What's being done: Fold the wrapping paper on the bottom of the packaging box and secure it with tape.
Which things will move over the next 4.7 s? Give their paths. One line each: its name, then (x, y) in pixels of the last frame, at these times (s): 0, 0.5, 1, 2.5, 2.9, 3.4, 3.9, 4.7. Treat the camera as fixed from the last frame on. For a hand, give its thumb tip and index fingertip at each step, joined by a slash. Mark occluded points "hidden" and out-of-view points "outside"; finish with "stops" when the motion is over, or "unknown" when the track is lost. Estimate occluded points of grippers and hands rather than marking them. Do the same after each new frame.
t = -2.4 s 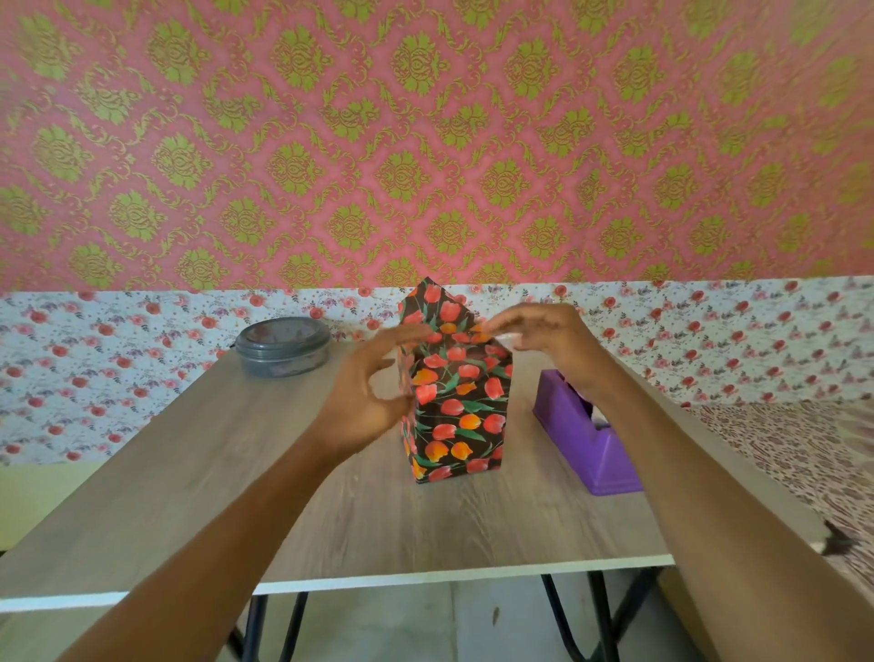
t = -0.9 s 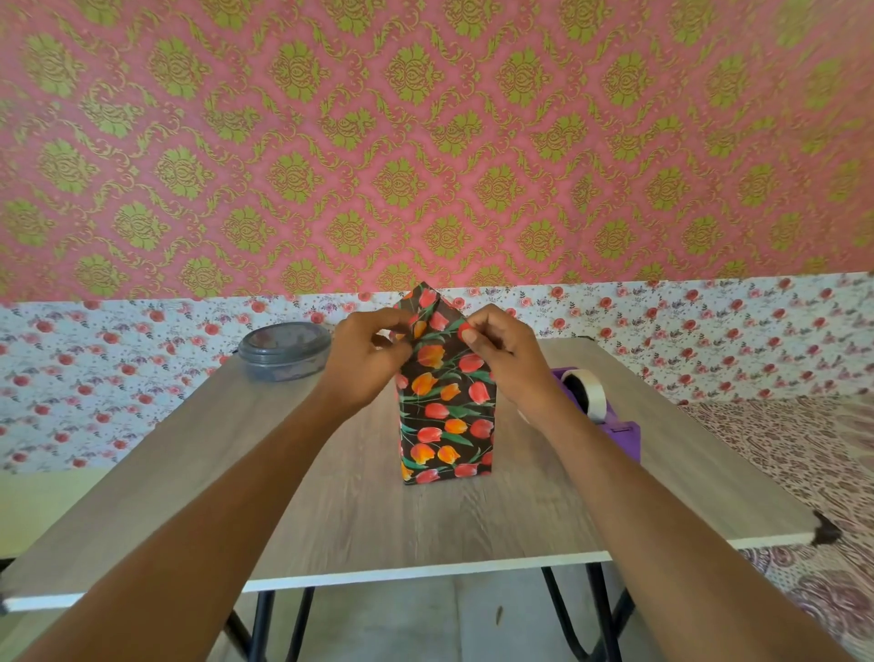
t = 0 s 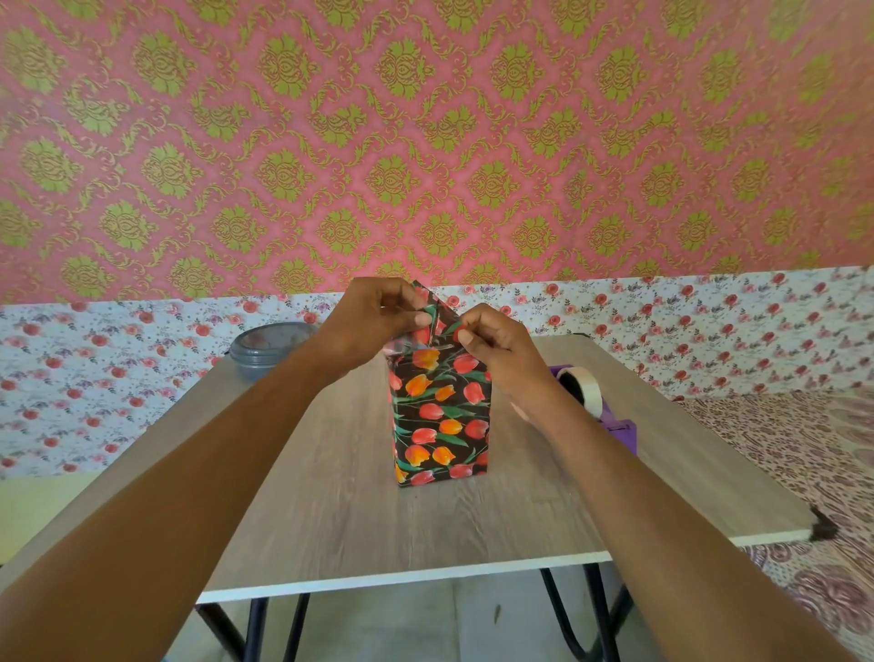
box wrapped in tulip-print paper: (440, 407) (440, 408) (436, 408) (429, 414) (426, 418) (428, 416) (432, 413) (434, 411)
left hand: (425, 321)/(420, 316) (422, 316)/(423, 307) (413, 325)/(423, 316) (405, 335)/(410, 327) (414, 341)/(420, 326) (415, 346)/(415, 330) (436, 337)/(422, 339) (437, 333)/(435, 330)
right hand: (461, 336)/(460, 341) (465, 337)/(466, 343) (456, 337)/(455, 344) (429, 356)/(401, 350) (428, 359)/(420, 350) (417, 364)/(433, 328) (422, 369)/(455, 314) (458, 336)/(468, 338)

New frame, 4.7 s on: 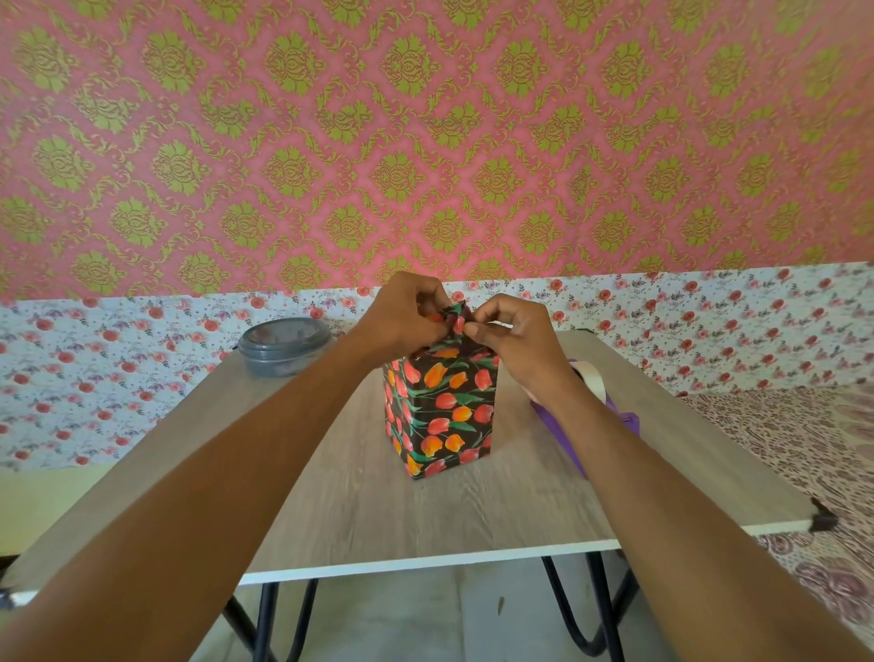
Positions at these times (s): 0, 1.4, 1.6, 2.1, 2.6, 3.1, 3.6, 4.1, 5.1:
left hand: (444, 327)/(442, 323) (422, 329)/(418, 314) (422, 327)/(424, 327) (414, 329)/(420, 335) (430, 332)/(424, 337) (417, 325)/(420, 321) (441, 302)/(430, 311) (441, 301)/(434, 307) (426, 329)/(423, 326)
right hand: (464, 330)/(474, 332) (449, 326)/(458, 328) (453, 322)/(459, 311) (440, 312)/(435, 310) (437, 306)/(451, 299) (451, 329)/(452, 318) (454, 330)/(454, 315) (458, 335)/(456, 324) (450, 324)/(462, 317)

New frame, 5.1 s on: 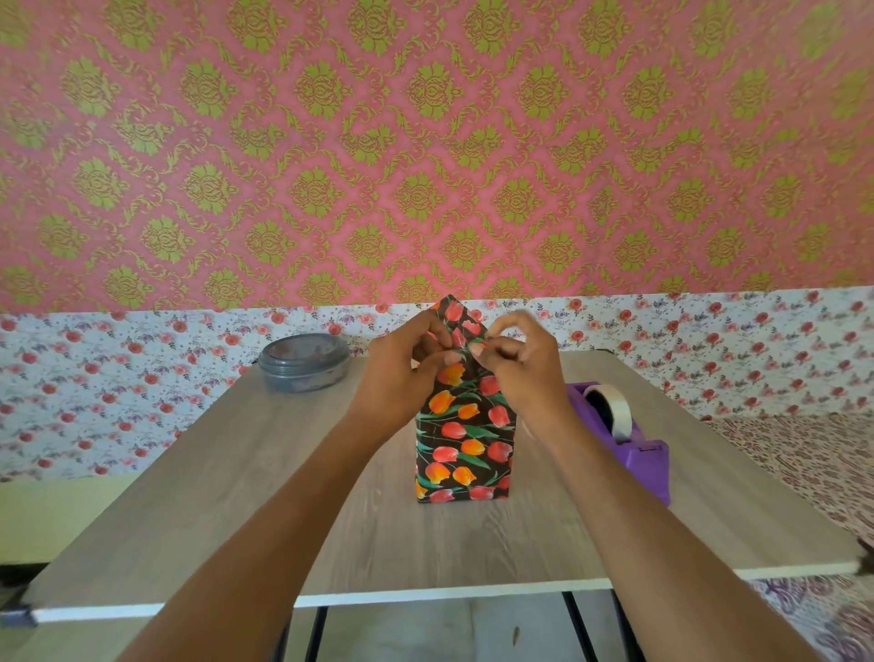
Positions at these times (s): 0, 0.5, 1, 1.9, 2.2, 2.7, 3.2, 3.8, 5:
left hand: (450, 351)/(448, 348) (444, 349)/(452, 336) (440, 355)/(446, 359) (445, 354)/(439, 358) (428, 343)/(429, 352) (450, 365)/(455, 368) (464, 367)/(459, 379) (464, 369)/(468, 369) (465, 373)/(462, 373)
right hand: (474, 346)/(486, 339) (468, 362)/(471, 332) (467, 358)/(467, 348) (465, 360)/(479, 361) (480, 362)/(488, 366) (501, 362)/(495, 353) (617, 428)/(635, 428) (619, 446)/(657, 433) (642, 475)/(640, 478)

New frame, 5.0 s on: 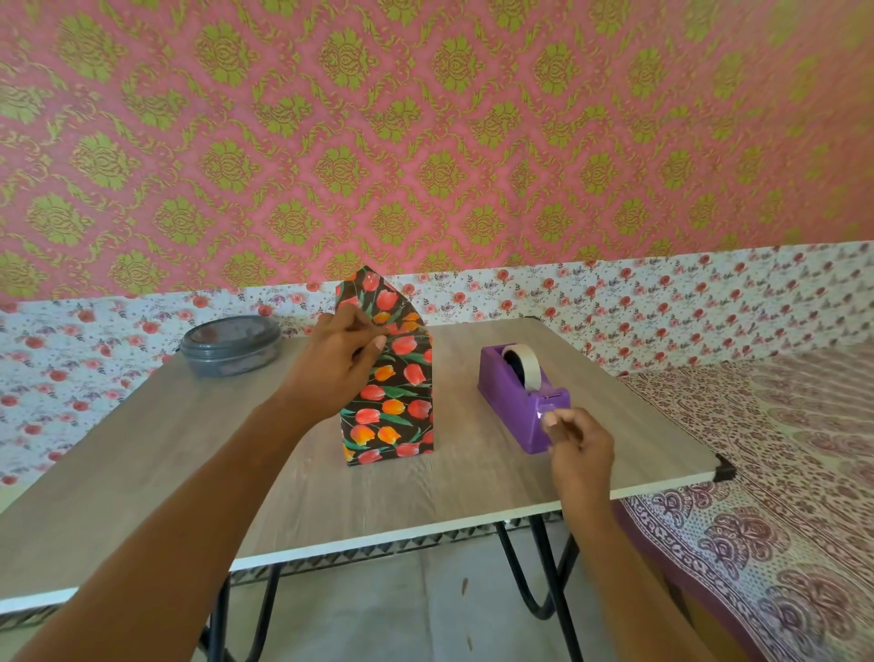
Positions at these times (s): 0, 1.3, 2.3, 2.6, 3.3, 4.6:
left hand: (380, 337)/(381, 339) (369, 340)/(358, 348) (375, 335)/(383, 322) (375, 336)/(385, 319) (378, 336)/(385, 324) (353, 349)/(365, 331)
right hand: (544, 417)/(542, 420) (392, 335)/(400, 312) (413, 340)/(427, 342) (499, 335)/(508, 334) (533, 378)/(555, 388) (408, 303)/(419, 271)

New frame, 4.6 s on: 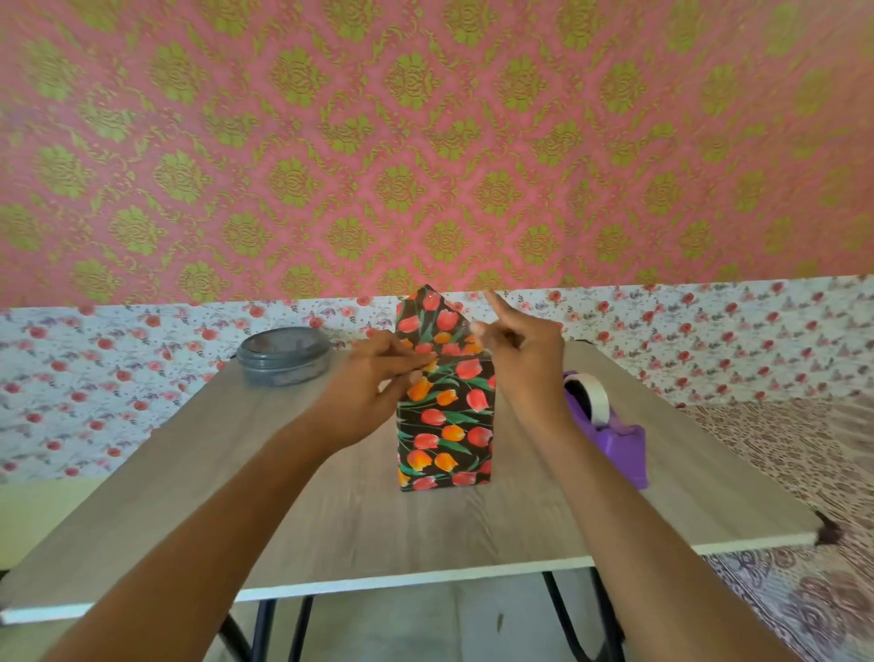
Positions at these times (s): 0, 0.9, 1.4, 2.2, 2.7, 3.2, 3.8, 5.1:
left hand: (418, 371)/(429, 353) (412, 375)/(405, 371) (414, 373)/(402, 364) (402, 369)/(426, 352) (391, 339)/(397, 349) (414, 357)/(427, 335) (453, 344)/(452, 341) (443, 326)/(452, 334)
right hand: (478, 326)/(490, 293) (425, 357)/(435, 351) (409, 354)/(438, 348) (447, 335)/(489, 341) (504, 313)/(500, 318) (499, 349)/(506, 315) (462, 355)/(480, 307) (484, 311)/(480, 314)

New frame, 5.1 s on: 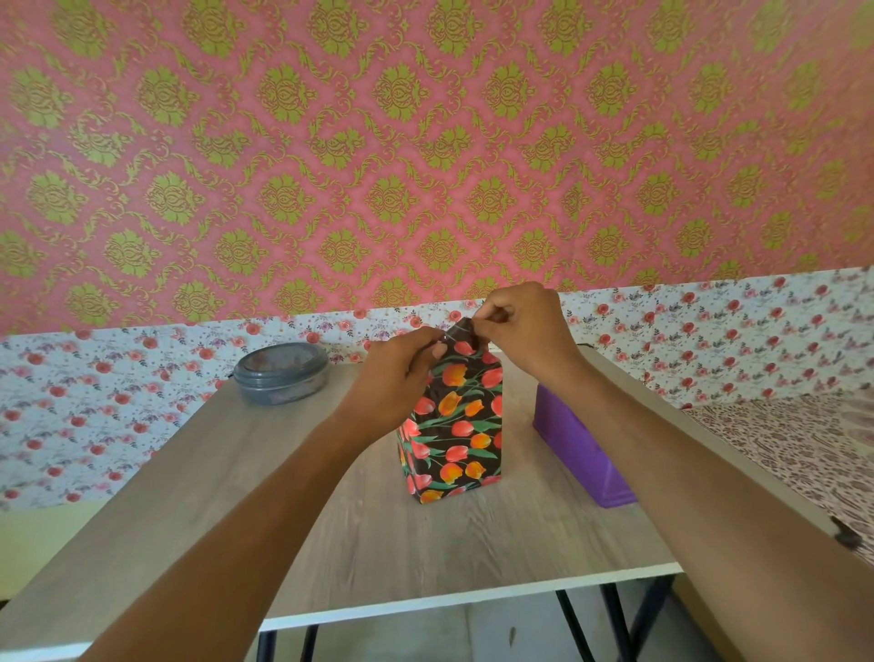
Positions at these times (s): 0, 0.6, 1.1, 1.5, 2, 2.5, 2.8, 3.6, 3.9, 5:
box wrapped in tulip-print paper: (453, 420) (455, 419) (459, 420) (466, 426) (468, 430) (465, 435) (468, 439) stops
left hand: (436, 341)/(446, 348) (441, 337)/(446, 354) (442, 337)/(446, 350) (443, 334)/(448, 348) (446, 356)/(434, 338) (438, 364)/(443, 349) (436, 362)/(454, 358) (452, 361)/(448, 366) (450, 359)/(445, 371) (441, 413)/(468, 374)
right hand: (478, 323)/(474, 326) (471, 339)/(467, 338) (469, 342)/(474, 329) (473, 339)/(473, 334) (481, 337)/(488, 342) (475, 361)/(470, 338) (481, 361)/(479, 356) (480, 364)/(501, 385) (487, 371)/(511, 376) (571, 380)/(560, 370)

